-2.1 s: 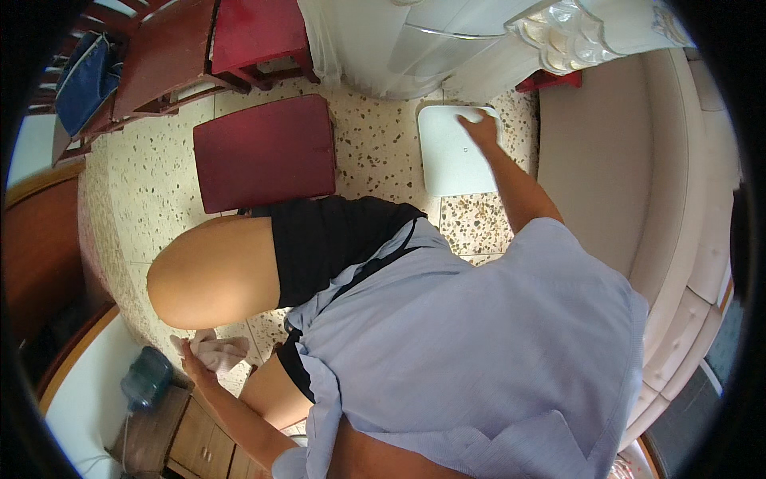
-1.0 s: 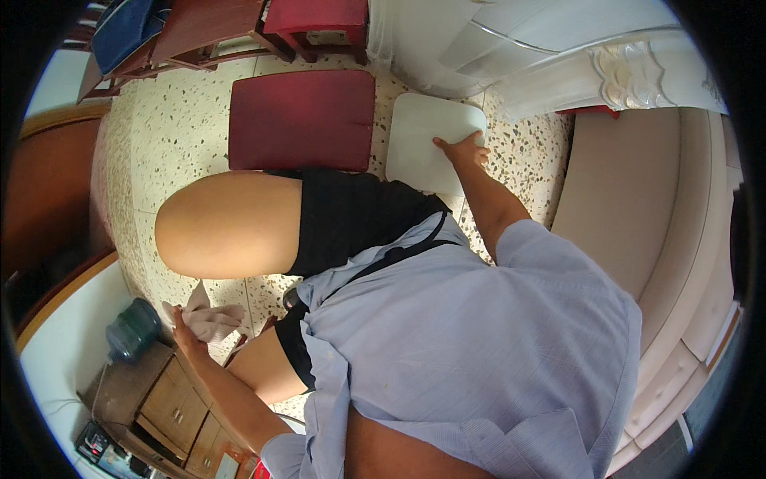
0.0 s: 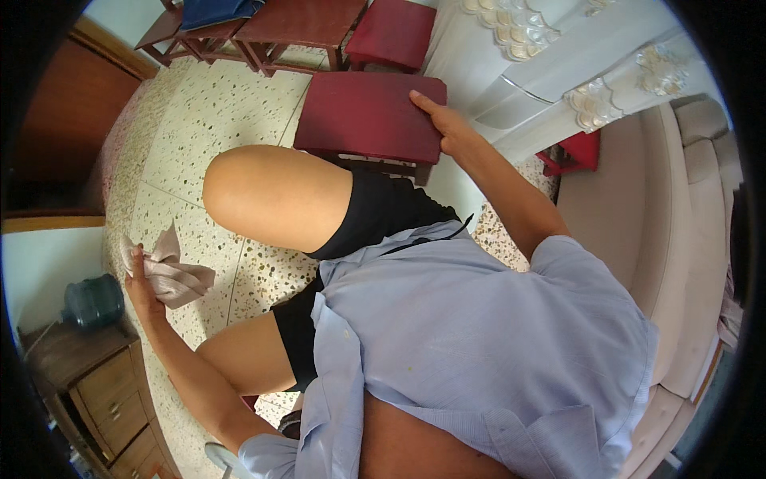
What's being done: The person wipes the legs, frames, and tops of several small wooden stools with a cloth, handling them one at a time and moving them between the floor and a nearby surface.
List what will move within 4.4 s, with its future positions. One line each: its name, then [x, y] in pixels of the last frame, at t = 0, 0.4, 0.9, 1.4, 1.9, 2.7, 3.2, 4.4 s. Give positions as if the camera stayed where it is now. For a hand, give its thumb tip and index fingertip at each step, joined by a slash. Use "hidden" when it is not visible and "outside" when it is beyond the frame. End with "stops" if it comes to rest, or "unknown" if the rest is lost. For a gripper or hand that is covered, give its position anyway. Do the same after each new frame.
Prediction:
small red wooden stool: [372, 121] [466, 167] [548, 212] [552, 204] [559, 199] [572, 194] [577, 192] hidden
pale pink cloth: [171, 273] [183, 240] [196, 245] [191, 268] [190, 282] [188, 290] [196, 309] [219, 427]
left hand: [135, 249]/[143, 244] [160, 204]/[162, 200] [178, 212]/[181, 214] [169, 238]/[173, 243] [168, 251]/[171, 254] [167, 263]/[171, 265] [173, 282]/[177, 287] [201, 452]/[201, 437]
right hand: [413, 94]/[411, 101] [516, 153]/[507, 156] [581, 225]/[571, 232] [571, 236]/[553, 234] [580, 229]/[562, 227] [546, 158]/[552, 137] [550, 155]/[555, 139] [227, 92]/[224, 85]

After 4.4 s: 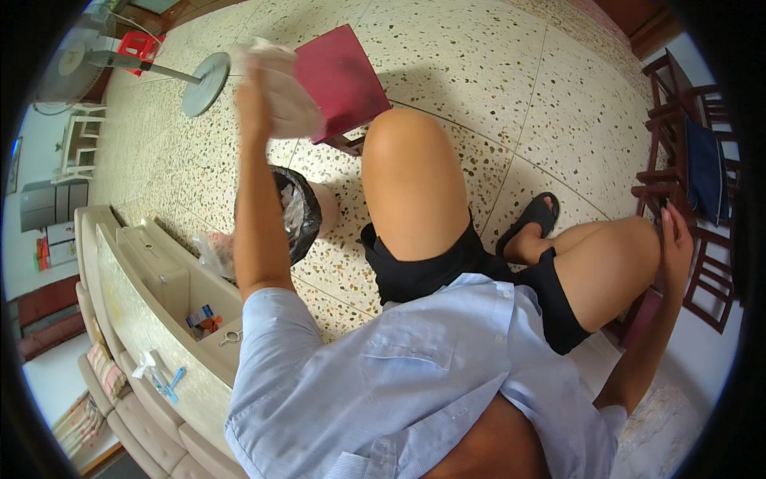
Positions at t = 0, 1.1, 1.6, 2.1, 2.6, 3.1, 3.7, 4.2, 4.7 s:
small red wooden stool: [339, 86] [398, 66] [529, 131] [511, 140] [526, 157] stops
pale pink cloth: [285, 90] [358, 49] [500, 105] [481, 121] [515, 94] [551, 131] [577, 125] [580, 89] [568, 137]
left hand: [245, 60]/[262, 59] [370, 34]/[354, 45] [518, 92]/[505, 92] [500, 104]/[488, 107] [506, 65]/[517, 71] [534, 80]/[544, 68] [538, 86]/[528, 77] [555, 64]/[544, 47] [503, 105]/[518, 98]
right hand: [667, 214]/[668, 203] [613, 205]/[614, 204] [617, 210]/[619, 211] [616, 212]/[617, 203] [553, 124]/[552, 100] [579, 134]/[568, 116] [629, 118]/[621, 104] [634, 100]/[632, 85] [624, 162]/[619, 136]

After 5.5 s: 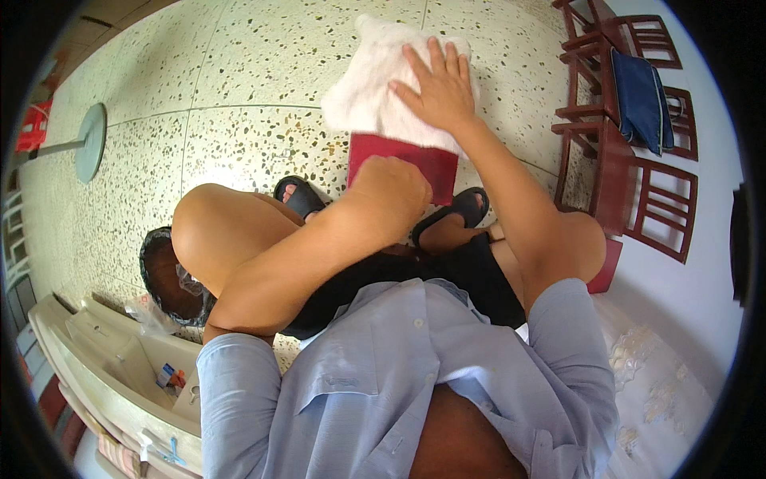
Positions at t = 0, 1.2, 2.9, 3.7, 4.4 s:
small red wooden stool: [405, 146] [405, 146] [404, 149] [406, 141] [404, 124]
pale pink cloth: [395, 84] [387, 84] [407, 109] [413, 81] [410, 148]
left hand: [397, 206]/[393, 201] [420, 228]/[422, 217] [350, 76]/[374, 88] [358, 86]/[378, 93] [360, 84]/[383, 87]
right hand: [393, 85]/[409, 45] [351, 60]/[356, 34] [426, 111]/[448, 86] [439, 57]/[454, 48] [386, 190]/[387, 153]

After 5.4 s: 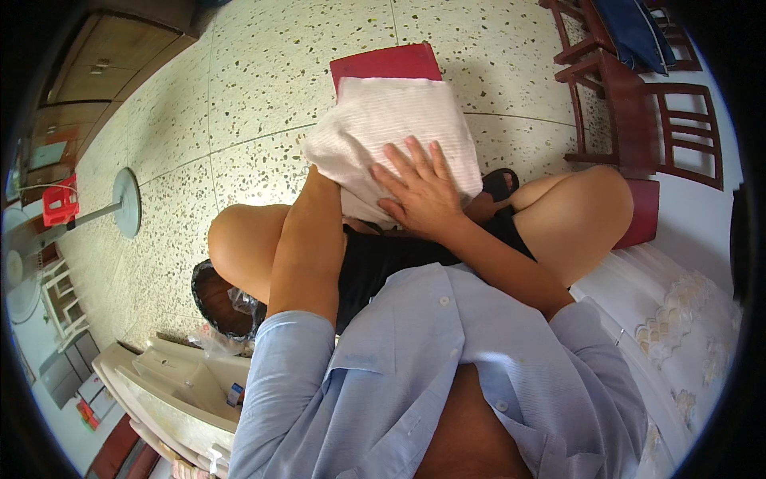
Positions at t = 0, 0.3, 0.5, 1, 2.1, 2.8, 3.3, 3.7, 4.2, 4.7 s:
small red wooden stool: [393, 120] [392, 146] [401, 144] [392, 121] [391, 126] [392, 140] [383, 136] [389, 128] [400, 149] [395, 126]
pale pink cloth: [393, 141] [386, 110] [380, 81] [392, 143] [391, 121] [388, 97] [385, 106] [397, 133] [390, 107] [398, 130]
left hand: [341, 103]/[362, 96] [340, 100]/[358, 92] [343, 92]/[364, 87] [328, 105]/[349, 95] [340, 100]/[364, 92] [341, 84]/[339, 68] [326, 102]/[347, 94] [346, 95]/[364, 86] [345, 73]/[371, 66] [340, 97]/[355, 88]
right hand: [384, 199]/[376, 165] [389, 123]/[394, 87] [372, 71]/[377, 41] [383, 190]/[373, 157] [405, 150]/[412, 112] [340, 90]/[335, 61] [399, 108]/[408, 71] [385, 166]/[388, 126] [386, 98]/[379, 65] [373, 164]/[369, 124]

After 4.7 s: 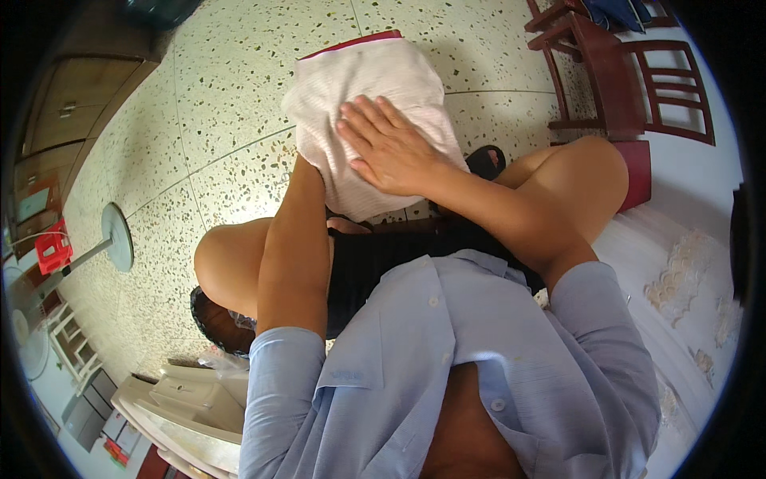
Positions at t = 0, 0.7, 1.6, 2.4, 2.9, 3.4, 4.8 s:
small red wooden stool: [371, 117] [375, 125] [373, 110] [388, 117] [387, 120] [386, 116] [388, 124]
pale pink cloth: [372, 122] [374, 66] [376, 96] [343, 122] [319, 104] [371, 164] [371, 83]
left hand: [309, 97]/[324, 85] [320, 96]/[336, 92] [310, 98]/[315, 102] [314, 121]/[336, 116] [308, 118]/[343, 111] [302, 113]/[338, 109] [334, 115]/[318, 124]
right hand: [352, 161]/[342, 120] [389, 33]/[400, 22] [365, 112]/[383, 80] [340, 143]/[339, 120] [319, 98]/[314, 78] [390, 185]/[373, 169] [383, 66]/[398, 59]

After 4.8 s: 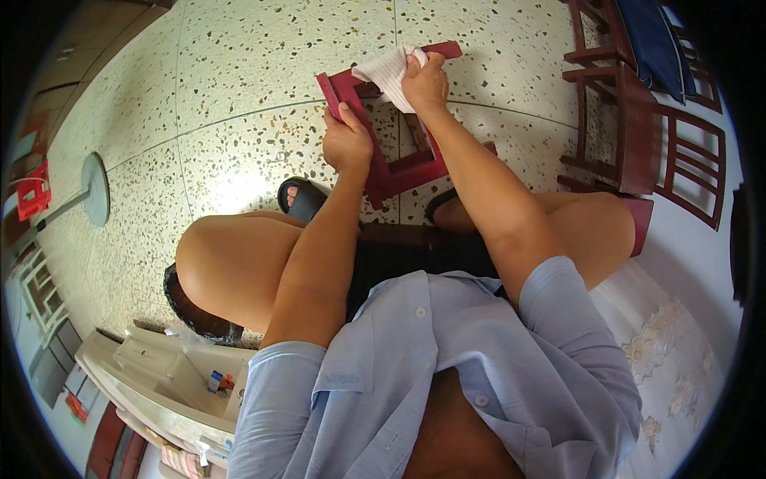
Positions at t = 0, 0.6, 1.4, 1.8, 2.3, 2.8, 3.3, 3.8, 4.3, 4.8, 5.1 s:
small red wooden stool: [401, 123] [400, 125] [398, 127] [409, 124] [399, 127] [397, 124] [398, 124] [399, 122] [411, 120] [395, 126] [386, 129]
pale pink cloth: [391, 74] [420, 128] [458, 59] [382, 64] [453, 100] [437, 44] [446, 65] [444, 134] [475, 94] [491, 52] [413, 56]
left hand: [345, 103]/[324, 108] [348, 101]/[332, 106] [334, 105]/[344, 113] [341, 103]/[349, 112] [332, 106]/[341, 118] [336, 102]/[339, 108] [339, 102]/[340, 105] [335, 101]/[338, 106] [344, 98]/[347, 104] [330, 108]/[333, 111] [329, 104]/[337, 114]
right hand: [410, 60]/[426, 55] [424, 148]/[429, 136] [429, 58]/[434, 45] [345, 90]/[332, 71] [468, 76]/[462, 79] [418, 82]/[416, 67] [438, 70]/[446, 68] [467, 150]/[459, 145] [492, 91]/[483, 83] [497, 42]/[487, 40] [381, 72]/[371, 48]

